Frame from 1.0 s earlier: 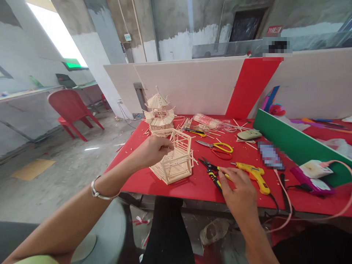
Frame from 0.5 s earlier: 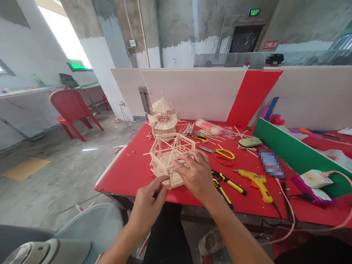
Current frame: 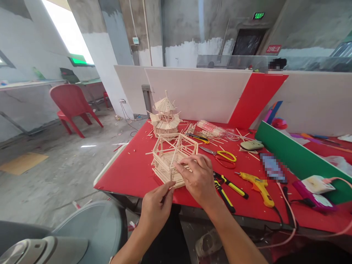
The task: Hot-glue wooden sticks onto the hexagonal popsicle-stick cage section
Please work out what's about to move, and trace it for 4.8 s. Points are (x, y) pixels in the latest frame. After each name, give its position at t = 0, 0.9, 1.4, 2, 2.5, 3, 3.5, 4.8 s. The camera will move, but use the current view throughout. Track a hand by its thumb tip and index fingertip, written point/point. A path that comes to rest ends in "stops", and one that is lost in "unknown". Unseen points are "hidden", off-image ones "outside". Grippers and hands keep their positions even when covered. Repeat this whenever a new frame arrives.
thin wooden stick: (173, 176) (184, 168) (185, 166) (185, 166) (185, 166) (185, 166) (183, 166) hidden
left hand: (172, 189)/(174, 184) (170, 177)/(170, 170) (177, 175)/(175, 164) (176, 176)/(175, 165) (175, 177)/(176, 166) (176, 177)/(176, 165) (175, 176)/(173, 165) (174, 192)/(193, 189)
right hand: (180, 169)/(174, 164) (189, 173)/(197, 157) (189, 175)/(196, 159) (190, 174)/(195, 159) (190, 175)/(196, 159) (190, 174)/(196, 159) (186, 175)/(191, 158) (210, 216)/(210, 211)

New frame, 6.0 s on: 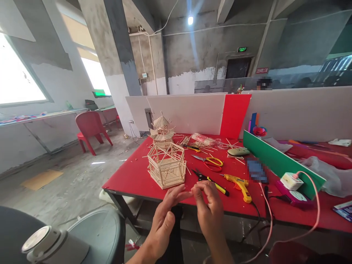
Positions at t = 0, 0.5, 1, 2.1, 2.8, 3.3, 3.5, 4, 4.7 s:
left hand: (171, 212)/(182, 187) (187, 199)/(185, 202) (167, 195)/(161, 186) (144, 179)/(146, 176) (144, 173)/(147, 171) (145, 166)/(149, 164) (135, 172)/(143, 168) (155, 189)/(166, 187) (173, 188)/(174, 190)
right hand: (196, 187)/(194, 193) (197, 192)/(198, 185) (194, 185)/(198, 164) (185, 167)/(182, 157) (184, 177)/(184, 165) (183, 182)/(183, 167) (181, 182)/(185, 169) (170, 190)/(170, 195) (191, 182)/(189, 184)

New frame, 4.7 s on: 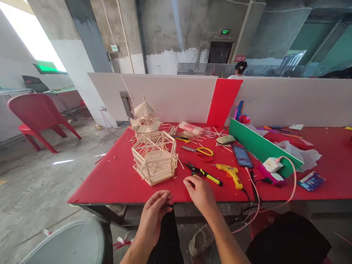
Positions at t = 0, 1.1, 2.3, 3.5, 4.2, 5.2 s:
black and yellow snips: (200, 174) (200, 174) (200, 174) (200, 174) (200, 174) (215, 175)
thin wooden stick: (180, 163) (182, 181) (155, 162) (162, 159) (182, 190) (177, 186)
left hand: (168, 194)/(169, 194) (180, 187)/(178, 190) (147, 166)/(143, 158) (150, 158)/(152, 160) (188, 189)/(187, 188) (184, 185)/(181, 187)
right hand: (187, 180)/(184, 183) (192, 190)/(189, 193) (165, 159)/(163, 160) (170, 161)/(169, 151) (200, 183)/(208, 168) (224, 182)/(198, 180)

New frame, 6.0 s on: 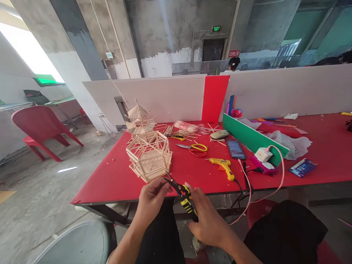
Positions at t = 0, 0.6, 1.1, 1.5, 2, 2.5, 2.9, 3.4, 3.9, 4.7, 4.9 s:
black and yellow snips: (184, 197) (183, 199) (184, 200) (185, 202) (186, 204) (185, 202) (185, 203) (184, 203) (184, 203) (182, 205) (182, 206)
thin wooden stick: (167, 183) (166, 185) (167, 186) (168, 189) (168, 189) (167, 188) (167, 187) (168, 187) (168, 186) (167, 190) (166, 192)
left hand: (171, 184)/(172, 190) (172, 188)/(172, 190) (171, 188)/(168, 201) (174, 190)/(173, 200) (175, 189)/(169, 204) (172, 187)/(167, 203) (170, 188)/(166, 202) (169, 187)/(168, 199) (167, 187)/(174, 192) (169, 190)/(169, 200) (169, 191)/(164, 204)
right hand: (195, 224)/(187, 186) (193, 228)/(184, 190) (193, 230)/(185, 192) (194, 233)/(187, 194) (197, 234)/(185, 194) (195, 228)/(187, 194) (194, 234)/(185, 195) (193, 236)/(186, 196) (192, 236)/(184, 195) unknown

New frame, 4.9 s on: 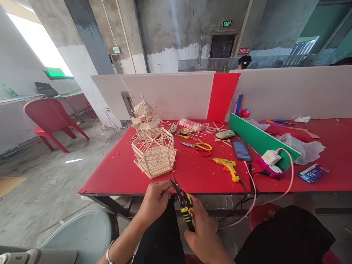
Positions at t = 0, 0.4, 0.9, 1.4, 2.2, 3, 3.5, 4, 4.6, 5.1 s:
black and yellow snips: (185, 202) (189, 196) (196, 171) (193, 168) stops
thin wooden stick: (171, 188) (170, 189) (165, 181) (160, 157) (159, 152) (161, 153) (161, 153) (160, 153) (160, 154) (159, 150)
left hand: (173, 187)/(168, 200) (174, 188)/(168, 201) (166, 180)/(170, 176) (156, 160)/(157, 163) (153, 153)/(151, 156) (154, 154)/(151, 156) (154, 154)/(153, 156) (154, 154)/(153, 156) (153, 154)/(152, 156) (155, 151)/(156, 155)
right hand: (192, 233)/(187, 197) (196, 217)/(195, 194) (197, 179)/(205, 169) (166, 155)/(165, 156) (171, 154)/(169, 151) (174, 159)/(171, 157) (172, 159)/(169, 156) (171, 159)/(168, 156) (171, 160)/(168, 158) (192, 168)/(189, 166)

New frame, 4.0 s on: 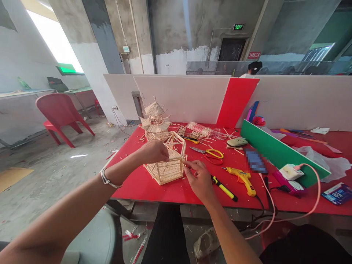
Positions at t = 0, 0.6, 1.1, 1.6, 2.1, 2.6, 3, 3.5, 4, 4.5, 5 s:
thin wooden stick: (174, 159) (174, 159) (177, 157) (191, 189) (173, 160) (169, 159) (169, 159) (171, 160) stops
left hand: (168, 160)/(166, 162) (168, 159)/(166, 162) (173, 158)/(172, 162) (189, 191)/(189, 195) (167, 168)/(164, 153) (164, 160)/(163, 160) (161, 159)/(162, 161) stops
right hand: (186, 167)/(182, 162) (186, 168)/(182, 165) (207, 177)/(203, 174) (213, 187)/(212, 180) (185, 162)/(183, 160) (177, 159)/(176, 157) (177, 159)/(176, 157) (179, 160)/(179, 151) (181, 161)/(182, 153) stops

